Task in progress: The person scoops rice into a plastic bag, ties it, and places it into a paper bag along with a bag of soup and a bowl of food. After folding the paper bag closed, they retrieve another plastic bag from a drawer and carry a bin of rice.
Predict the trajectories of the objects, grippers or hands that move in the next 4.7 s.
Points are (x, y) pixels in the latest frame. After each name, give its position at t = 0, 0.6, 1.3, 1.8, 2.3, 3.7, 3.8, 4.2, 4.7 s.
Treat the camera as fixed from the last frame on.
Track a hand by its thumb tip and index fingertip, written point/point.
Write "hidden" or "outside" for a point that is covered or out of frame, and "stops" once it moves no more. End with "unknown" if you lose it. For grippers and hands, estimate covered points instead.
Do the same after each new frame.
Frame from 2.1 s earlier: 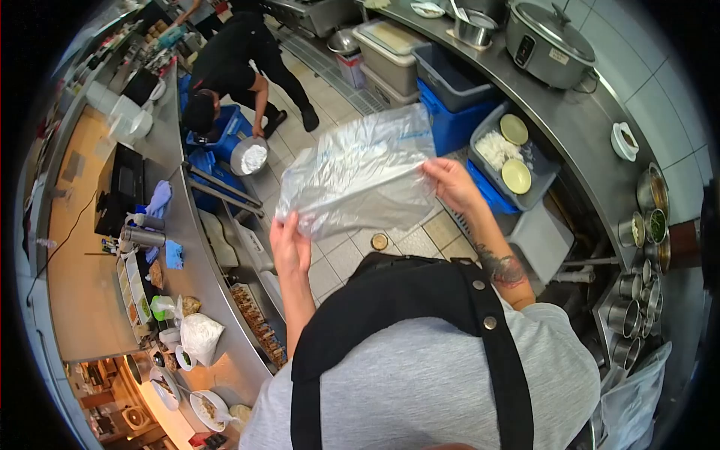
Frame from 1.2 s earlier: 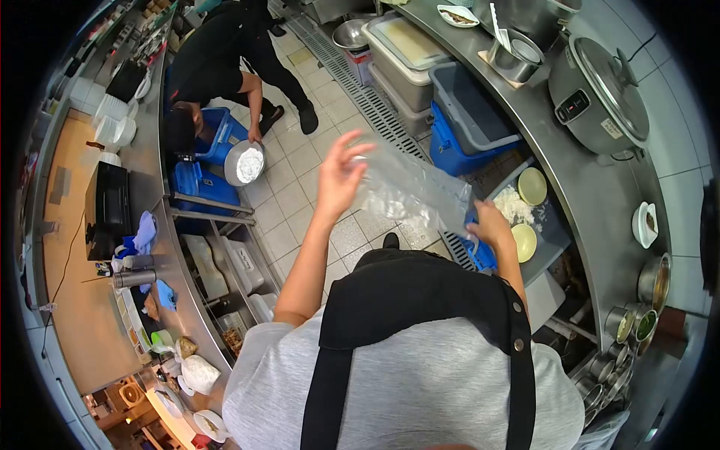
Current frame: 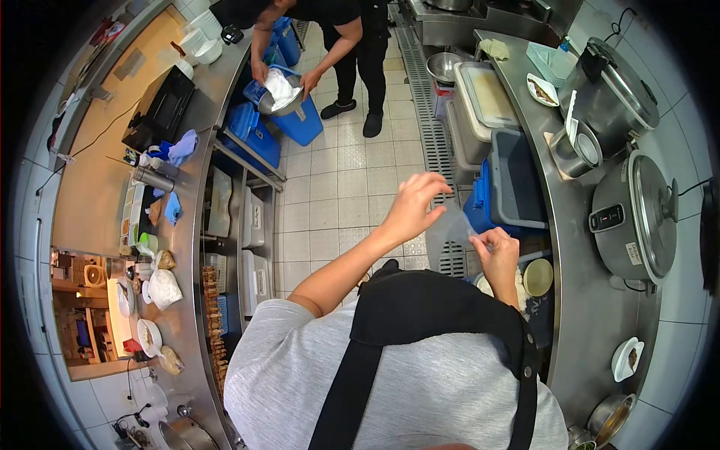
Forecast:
clear plastic bag: (449, 233) (461, 216) (456, 232) (419, 265) (304, 285) (408, 291) (438, 276) (462, 272) (462, 269)
pale yellow bowl: (502, 322) (502, 322) (502, 322) (502, 322) (497, 321) (522, 302) (524, 296) (500, 286) (492, 295)
gray plastic rice bin: (523, 298) (523, 298) (523, 298) (523, 298) (523, 298) (523, 298) (523, 298) (513, 303) (511, 306)
left hand: (443, 206)/(446, 192) (453, 236)/(454, 227) (426, 208)/(429, 213) (389, 257)/(386, 248) (333, 293)/(322, 291) (438, 305)/(430, 298) (465, 293)/(454, 287) (477, 286)/(462, 289) (472, 295)/(460, 289)
right hand: (475, 238)/(480, 241) (458, 245)/(469, 255) (470, 254)/(479, 251) (458, 304)/(456, 300) (493, 327)/(489, 333) (528, 300)/(534, 301) (531, 293)/(535, 292) (503, 289)/(508, 280) (502, 295)/(502, 286)

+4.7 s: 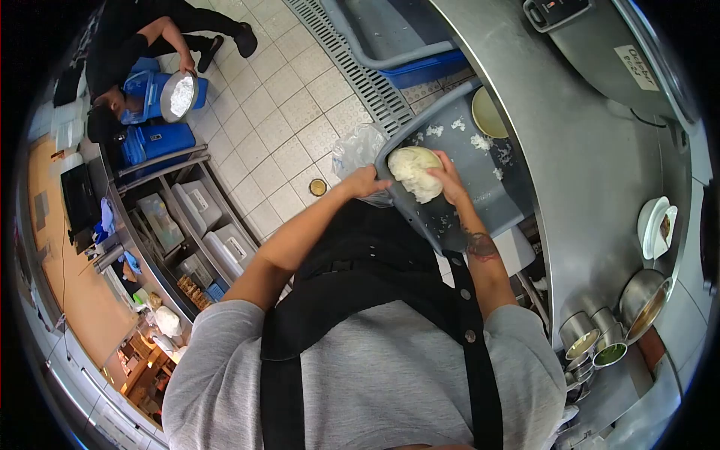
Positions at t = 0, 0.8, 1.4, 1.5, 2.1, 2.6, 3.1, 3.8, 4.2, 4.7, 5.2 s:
clear plastic bag: (359, 154) (440, 126) (451, 139) (436, 159) (488, 168) (433, 166) (261, 294) (232, 372) (200, 341) (187, 357) (189, 379)
pale yellow bowl: (419, 169) (483, 222) (492, 198) (493, 185) (543, 184) (498, 221) hidden hidden hidden hidden hidden
gray plastic rice bin: (454, 174) (456, 219) (456, 219) (456, 219) (456, 219) (456, 219) (456, 219) hidden hidden hidden hidden
left hand: (386, 182)/(371, 178) (455, 163)/(451, 156) (476, 206)/(482, 190) (474, 222)/(475, 205) (462, 140)/(465, 157) (378, 118)/(381, 149) (221, 285)/(251, 295) (197, 391)/(212, 394) (210, 373)/(209, 363) (191, 359)/(192, 360) (193, 366)/(189, 369)
right hand: (428, 167)/(428, 153) (516, 224)/(504, 188) (517, 202)/(500, 183) (517, 192)/(507, 175) (514, 186)/(560, 186) (503, 218)/(524, 207) (459, 187)/(470, 172) (238, 358)/(228, 335) (181, 345)/(186, 330) (182, 357)/(185, 354) (201, 398)/(198, 398)

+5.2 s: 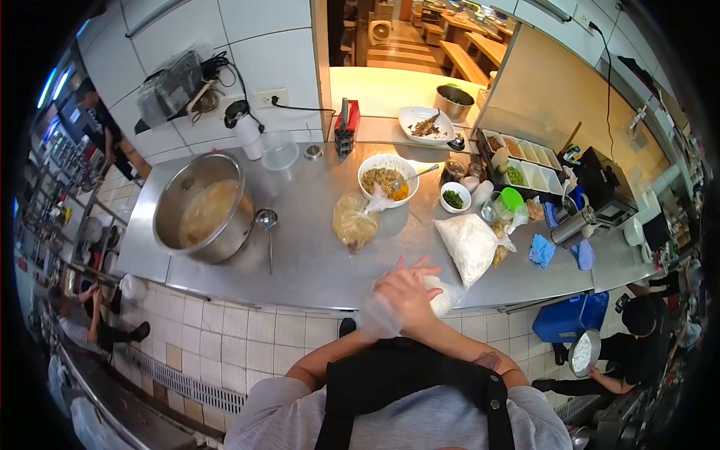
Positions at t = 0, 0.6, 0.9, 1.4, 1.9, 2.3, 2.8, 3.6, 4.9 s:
clear plastic bag: (425, 299) (444, 283) (421, 260) (397, 289) (390, 280) (388, 279) (386, 276) (379, 243) (375, 245)
left hand: (424, 307)/(425, 284) (412, 224)/(413, 223) (388, 214)/(380, 217) (396, 258)/(395, 253) (395, 270)/(395, 271) (386, 265)/(383, 269) (386, 258)/(389, 254) (368, 215)/(371, 214) (401, 357)/(408, 350)
right hand: (380, 306)/(381, 292) (428, 248)/(433, 250) (384, 247)/(387, 261) (395, 243)/(399, 249) (399, 257)/(399, 254) (391, 261)/(393, 252) (383, 263)/(392, 255) (376, 230)/(378, 219) (536, 277)/(541, 273)

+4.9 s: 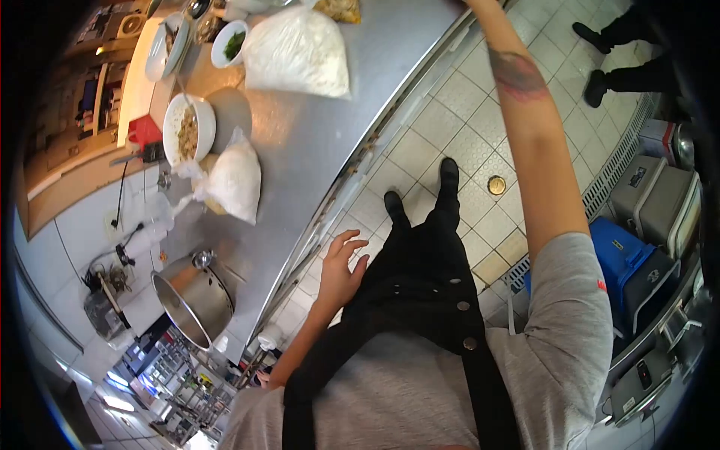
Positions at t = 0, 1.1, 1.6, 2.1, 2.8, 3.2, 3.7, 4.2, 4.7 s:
left hand: (366, 258)/(364, 245) (260, 298)/(252, 293) (239, 283)/(234, 280) (230, 298)/(237, 299) (220, 294)/(225, 295) (241, 318)/(245, 318) (286, 372)/(290, 374) (351, 383)/(343, 380) (356, 369)/(346, 360)
right hand: outside (251, 168)/(243, 157) (168, 168)/(153, 163) (141, 221)/(130, 221) (130, 211)/(122, 204) (156, 282)/(150, 283) (274, 372)/(272, 368) (302, 387)/(302, 380) (344, 345)/(343, 344)

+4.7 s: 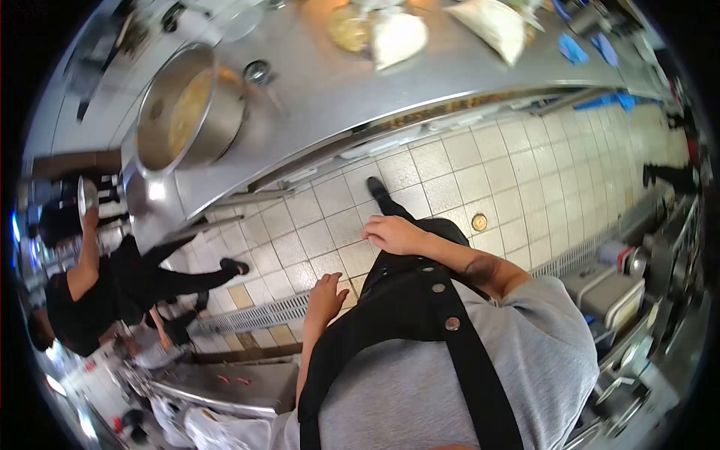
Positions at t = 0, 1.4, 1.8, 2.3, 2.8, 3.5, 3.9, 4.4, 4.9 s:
brown paper bag: hidden hidden hidden hidden hidden hidden hidden (461, 119) (479, 139)
left hand: (347, 291)/(339, 275) (440, 116)/(437, 121) (436, 117)/(440, 116) (432, 119)/(436, 116) (430, 122)/(433, 116) (427, 115)/(432, 111) (425, 114)/(430, 110) (430, 113)/(435, 110) (428, 121)/(431, 116)
right hand: (371, 239)/(369, 239) (456, 181)/(455, 180) (454, 161)/(454, 159) (454, 131)/(452, 126) (435, 116)/(434, 115) (421, 111)/(419, 111) (420, 107)/(420, 106) (462, 126)/(461, 126) (492, 160)/(493, 157)

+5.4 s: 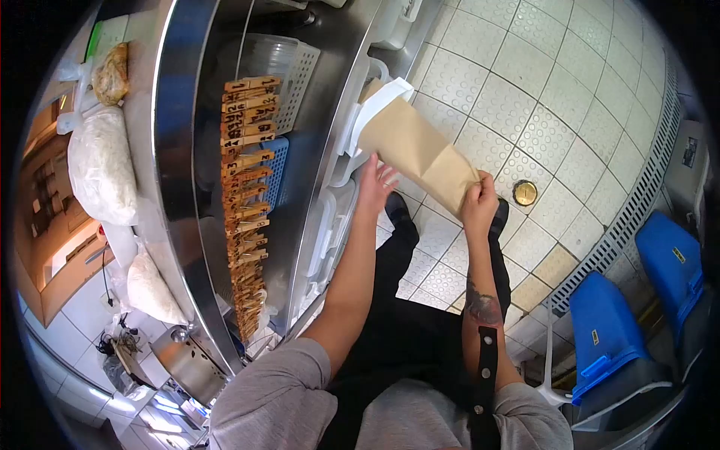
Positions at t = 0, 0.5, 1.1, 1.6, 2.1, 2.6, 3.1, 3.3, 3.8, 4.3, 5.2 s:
brown paper bag: (419, 152) (374, 157) (454, 156) (496, 200) (452, 213) (472, 190) (246, 206) (61, 337) hidden hidden outside
translucent white storage box: (358, 129) (358, 129) (361, 111) (363, 106) (385, 123) (357, 115) hidden hidden hidden hidden hidden
translucent white box lid: (349, 118) (341, 120) (348, 125) (355, 111) (366, 119) hidden hidden hidden hidden hidden hidden
left hand: (371, 155)/(379, 154) (327, 163)/(320, 162) (351, 169)/(338, 163) (358, 175)/(329, 169) (367, 170)/(353, 162) (429, 188)/(413, 194) (254, 350)/(251, 325) (143, 416)/(143, 390) (111, 432)/(107, 417) outside outside
right hand: (478, 184)/(473, 174) (389, 148)/(392, 135) (520, 160)/(523, 154) (516, 234)/(520, 231) (484, 229)/(487, 224) (474, 247)/(476, 248) (560, 440)/(543, 370) unknown

